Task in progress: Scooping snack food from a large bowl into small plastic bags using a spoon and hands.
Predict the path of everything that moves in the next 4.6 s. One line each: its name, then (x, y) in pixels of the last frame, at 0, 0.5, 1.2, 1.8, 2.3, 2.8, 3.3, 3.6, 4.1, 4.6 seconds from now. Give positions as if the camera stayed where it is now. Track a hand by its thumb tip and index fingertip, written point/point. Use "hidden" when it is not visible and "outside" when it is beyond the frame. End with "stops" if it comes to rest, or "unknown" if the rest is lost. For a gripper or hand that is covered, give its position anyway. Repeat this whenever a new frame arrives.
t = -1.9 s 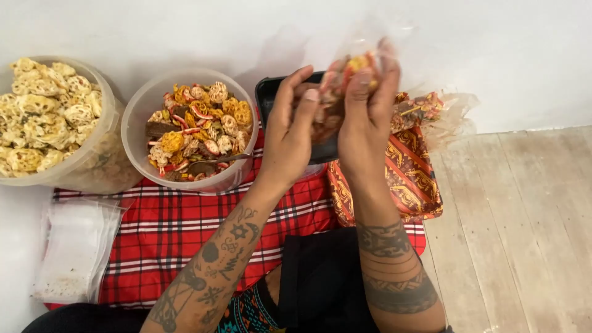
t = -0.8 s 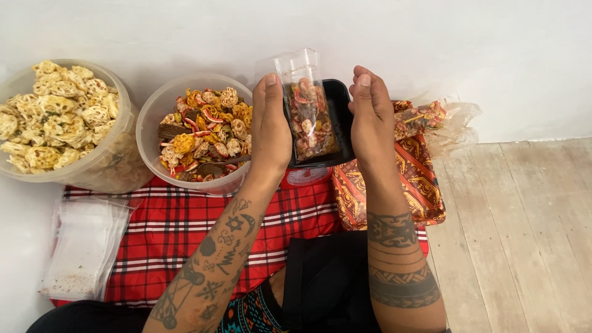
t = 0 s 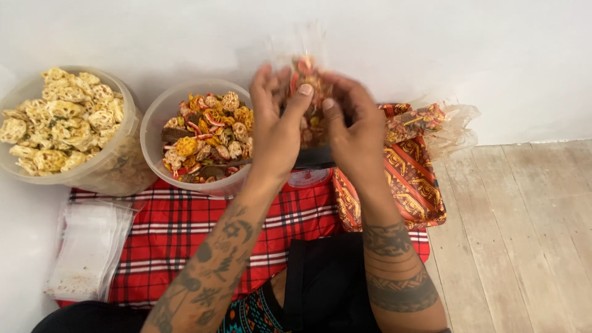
small clear plastic bag of mixed snacks: (307, 93) (210, 147) (142, 223) (151, 218) (163, 212) (166, 211) (173, 211) (174, 212) stops
metal spoon: hidden hidden (213, 172) (199, 178) (208, 171) (200, 180) (216, 163) (228, 150) (219, 156) (227, 153)
left hand: (314, 83)/(270, 65) (226, 156)/(191, 106) (143, 215)/(131, 184) (180, 221)/(139, 183) (195, 219)/(153, 185) (194, 219)/(156, 185) (199, 222)/(163, 186) (202, 224)/(166, 187) (203, 226)/(170, 190) (204, 226)/(171, 190)
right hand: (331, 103)/(327, 75) (260, 150)/(257, 127) (250, 182)/(253, 163) (221, 165)/(216, 166) (243, 148)/(233, 147) (216, 169)/(210, 170) (252, 138)/(244, 133) (271, 125)/(262, 119) (258, 131)/(251, 127) (266, 130)/(259, 125)

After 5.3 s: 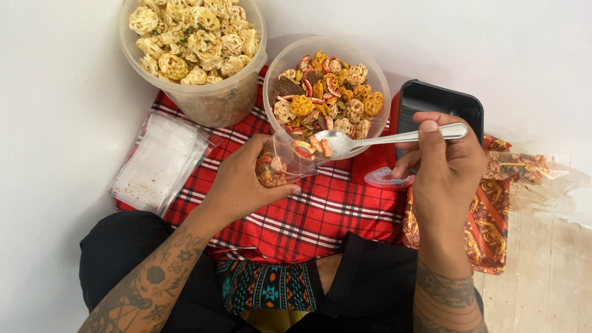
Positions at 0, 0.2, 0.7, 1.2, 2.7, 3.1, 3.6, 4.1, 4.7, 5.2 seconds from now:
small clear plastic bag of mixed snacks: (277, 166) (276, 167) (277, 163) (266, 154) (270, 157) (275, 159) (272, 159) stops
metal spoon: (384, 140) (375, 143) (338, 158) (336, 155) (305, 164) (333, 154) (332, 157) (321, 168) (321, 168) (324, 163)
left hand: (294, 193)/(274, 144) (294, 193)/(276, 145) (294, 192)/(276, 145) (294, 176)/(267, 133) (282, 170)/(265, 131) (287, 177)/(268, 133) (294, 181)/(271, 134) (297, 180)/(272, 139) (303, 182)/(273, 136) (299, 184)/(271, 134)
right hand: (429, 124)/(418, 120) (415, 127)/(405, 123) (355, 161)/(354, 148) (374, 173)/(359, 168) (322, 177)/(312, 176) (359, 148)/(347, 142) (372, 150)/(358, 143) (354, 168)/(341, 160) (358, 169)/(345, 160) (359, 172)/(346, 165)

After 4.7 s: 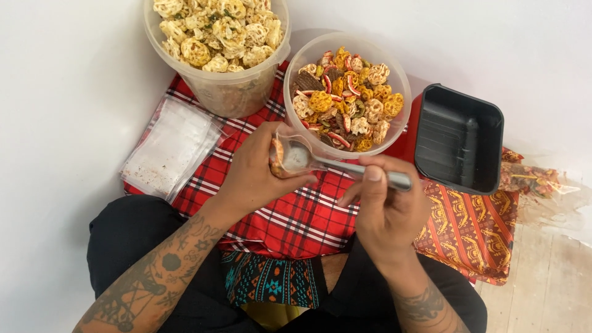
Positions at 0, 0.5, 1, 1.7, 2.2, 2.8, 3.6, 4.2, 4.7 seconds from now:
small clear plastic bag of mixed snacks: (287, 155) (287, 153) (286, 154) (292, 169) (293, 162) (285, 155) (278, 146) (280, 149) (278, 151)
metal spoon: (342, 166) (347, 162) (354, 157) (340, 172) (348, 168) (339, 170) (357, 155) (313, 164) (311, 159)
left hand: (318, 179)/(292, 131) (315, 181)/(290, 128) (313, 178)/(291, 128) (318, 176)/(300, 147) (320, 172)/(295, 145) (310, 167)/(290, 126) (302, 167)/(282, 122) (303, 169)/(283, 124) (299, 166)/(284, 127)
right hand: (381, 171)/(366, 160) (383, 174)/(369, 165) (400, 152)/(387, 141) (372, 168)/(363, 159) (386, 162)/(375, 151) (369, 172)/(359, 160) (392, 173)/(395, 160) (335, 196)/(330, 188) (329, 188)/(324, 182)

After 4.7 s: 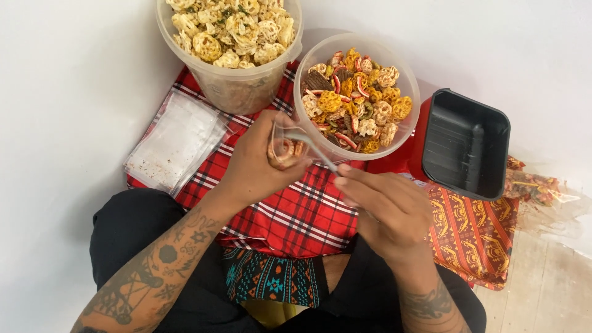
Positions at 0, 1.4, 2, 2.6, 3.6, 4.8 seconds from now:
small clear plastic bag of mixed snacks: (287, 148) (284, 147) (272, 141) (273, 141) (273, 137) (293, 153)
metal spoon: (323, 157) (332, 161) (389, 131) (357, 134) (386, 133) (353, 153)
left hand: (307, 164)/(293, 124) (312, 157)/(297, 134) (299, 155)/(263, 107) (294, 140)/(281, 92) (301, 155)/(274, 118) (303, 171)/(294, 121)
right hand: (339, 187)/(335, 181) (363, 180)/(351, 176) (409, 136)/(413, 128) (370, 140)/(367, 134) (418, 131)/(409, 124) (374, 166)/(373, 159)

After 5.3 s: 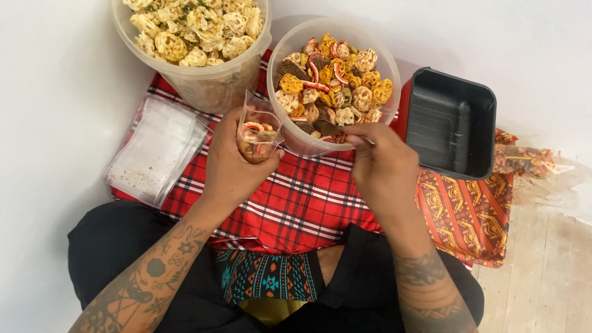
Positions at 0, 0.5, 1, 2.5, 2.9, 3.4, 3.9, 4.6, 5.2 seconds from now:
small clear plastic bag of mixed snacks: (258, 135) (261, 137) (264, 140) (277, 150) (275, 149) (266, 139) stops
metal spoon: (342, 133) (359, 128) (370, 126) (334, 149) (336, 146) (375, 121) (339, 133) (362, 125) (339, 133)
left hand: (282, 155)/(254, 110) (285, 158)/(259, 113) (286, 159)/(262, 113) (296, 171)/(278, 119) (293, 164)/(275, 116) (287, 159)/(263, 112) stops
right hand: (351, 131)/(346, 129) (389, 119)/(382, 112) (411, 114)/(402, 107) (363, 152)/(353, 161) (368, 156)/(356, 150) (422, 138)/(405, 121) (354, 127)/(350, 125) (406, 115)/(394, 109) (351, 126)/(346, 124)

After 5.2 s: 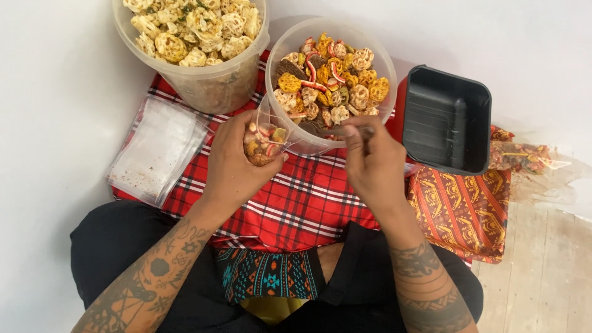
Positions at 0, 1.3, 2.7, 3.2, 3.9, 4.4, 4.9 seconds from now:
small clear plastic bag of mixed snacks: (265, 139) (266, 139) (274, 149) (252, 138) (251, 144) (253, 150) (258, 152)
metal spoon: (337, 131) (348, 125) (328, 155) (372, 114) (345, 124) (336, 134) (363, 124)
left hand: (285, 158)/(261, 115) (285, 159)/(261, 115) (293, 166)/(272, 120) (291, 151)/(257, 120) (258, 128)/(246, 114) (265, 126)/(260, 122) (280, 138)/(267, 128)
right hand: (349, 125)/(344, 123) (382, 116)/(373, 111) (344, 155)/(338, 154) (411, 117)/(401, 110) (368, 118)/(360, 115) (352, 126)/(342, 127) (399, 113)/(390, 108)

